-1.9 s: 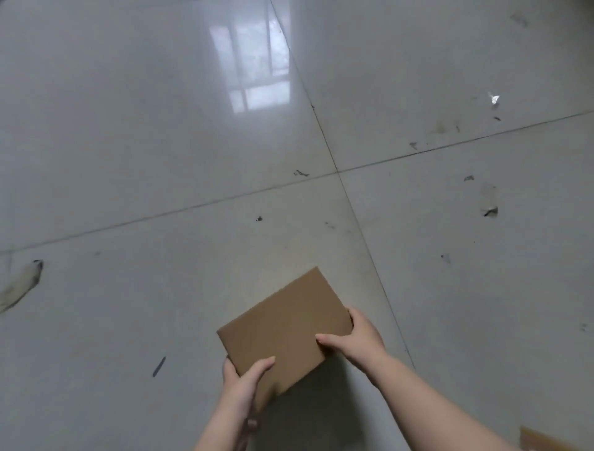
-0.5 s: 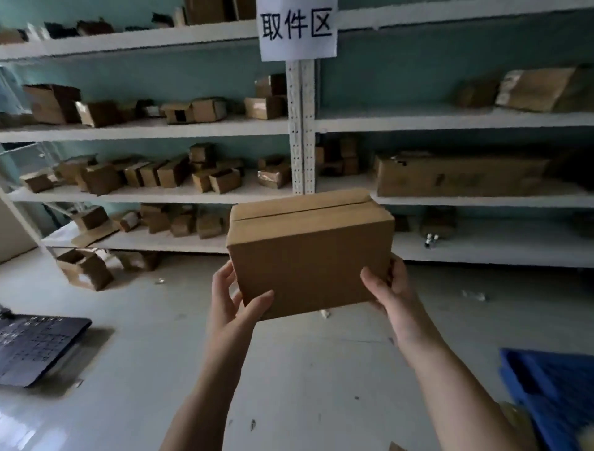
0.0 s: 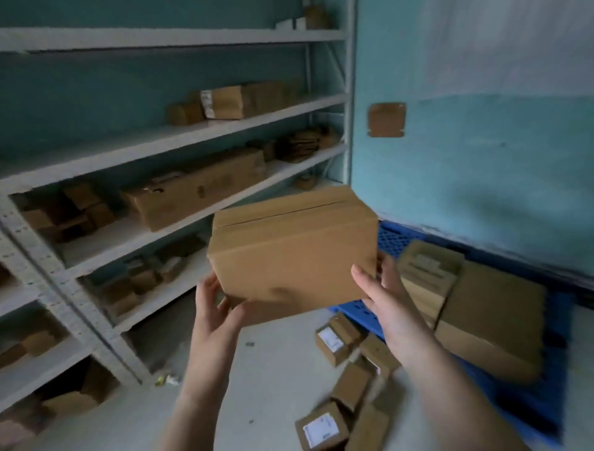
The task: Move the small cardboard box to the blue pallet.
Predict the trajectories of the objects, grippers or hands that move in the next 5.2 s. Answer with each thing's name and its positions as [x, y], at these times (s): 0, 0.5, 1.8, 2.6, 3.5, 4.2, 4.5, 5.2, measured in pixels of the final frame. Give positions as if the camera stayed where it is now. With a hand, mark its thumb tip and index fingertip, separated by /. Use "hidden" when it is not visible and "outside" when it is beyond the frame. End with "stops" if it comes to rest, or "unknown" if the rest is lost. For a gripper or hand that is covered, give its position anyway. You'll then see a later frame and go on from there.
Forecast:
plain brown cardboard box: [294, 256] [574, 208] [561, 123] [486, 139] [447, 253] stops
left hand: [249, 296]/[234, 270] [489, 236]/[468, 207] [509, 138]/[507, 134] [456, 150]/[434, 156] [437, 263]/[431, 265] [368, 234]/[365, 226] [342, 279]/[332, 276] [350, 395]/[337, 406]
right hand: [350, 267]/[358, 247] outside/[593, 229] [592, 133]/[585, 139] [505, 138]/[505, 140] [451, 249]/[461, 255] [378, 233]/[375, 226] [351, 276]/[343, 268] [359, 381]/[357, 369]

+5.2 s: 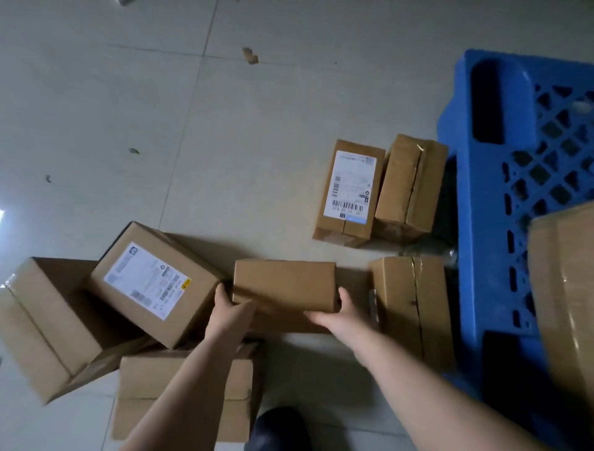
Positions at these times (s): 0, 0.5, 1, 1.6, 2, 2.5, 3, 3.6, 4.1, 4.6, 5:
small cardboard box with white label: [284, 294] [284, 158] hidden hidden hidden hidden hidden hidden hidden outside outside
left hand: [255, 302]/[229, 281] [199, 94]/[158, 60] unknown
right hand: [301, 307]/[336, 283] [351, 43]/[425, 49] unknown

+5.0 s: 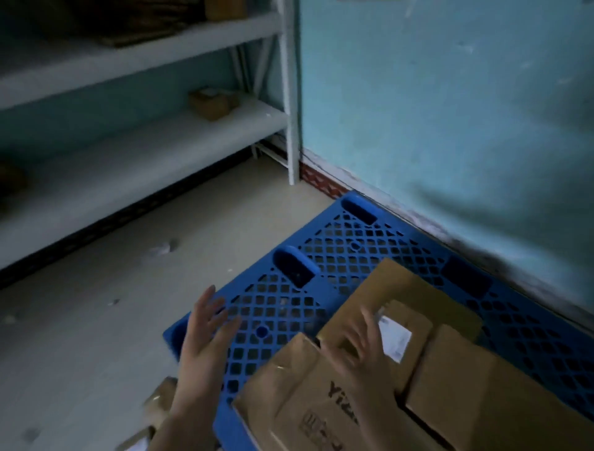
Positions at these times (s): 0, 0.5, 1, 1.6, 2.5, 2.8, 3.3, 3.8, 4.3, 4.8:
left hand: [227, 317]/[208, 289] outside outside outside outside outside outside outside/[492, 432] outside/[171, 440] outside
right hand: [320, 338]/[355, 300] outside outside outside outside outside outside outside outside outside

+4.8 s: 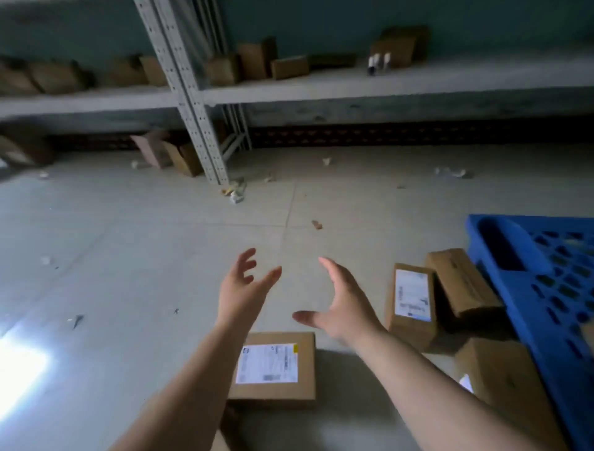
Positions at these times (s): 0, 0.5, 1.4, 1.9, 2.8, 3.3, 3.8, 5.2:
cardboard box with white and yellow label: [272, 366] [270, 368] [497, 149] hidden hidden outside stops
small taped cardboard box with side label: [506, 386] [506, 386] [506, 386] [506, 386] [506, 386] [506, 386] [506, 386] outside
left hand: [279, 265]/[258, 246] [274, 390]/[263, 404] [485, 150]/[438, 141] unknown
right hand: [290, 313]/[319, 253] [285, 362]/[302, 319] [577, 146]/outside unknown

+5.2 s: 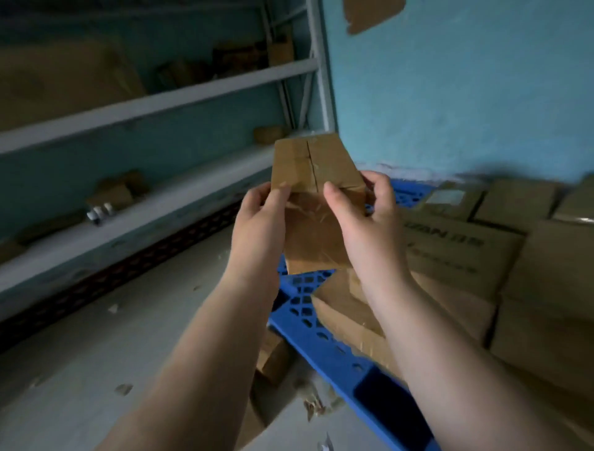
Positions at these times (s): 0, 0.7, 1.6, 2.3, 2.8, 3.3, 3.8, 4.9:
small taped cardboard box with side label: [317, 200] outside outside stops
small cardboard box with white and blue label: [229, 395] [229, 395] [229, 395] [229, 395] [227, 397] [227, 401] [265, 275] outside
left hand: [280, 181]/[288, 179] outside outside [193, 332]/[178, 322] [217, 412]/[199, 406] [203, 400]/[203, 401] [236, 254]/[231, 258] outside
right hand: [329, 179]/[351, 167] outside outside [217, 345]/[232, 315] [230, 410]/[255, 376] [224, 381]/[239, 366] [267, 251]/[280, 245] outside

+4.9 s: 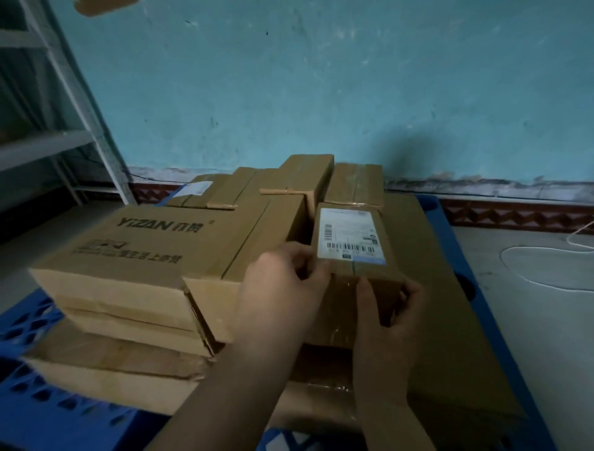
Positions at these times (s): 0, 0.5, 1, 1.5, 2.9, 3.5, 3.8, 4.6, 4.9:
small cardboard box with white and blue label: [353, 265] [337, 248] [337, 248] [337, 248] [337, 248] [337, 248] [337, 248] [337, 248] hidden
small taped cardboard box: outside outside outside outside outside outside [431, 111] [385, 79] hidden
left hand: [330, 256]/[328, 249] outside outside outside outside outside [418, 129]/[409, 132] [190, 89]/[187, 79] unknown
right hand: [358, 280]/[389, 265] [125, 232]/[172, 188] outside outside outside outside [448, 117]/[470, 120] [230, 51]/[271, 27] unknown

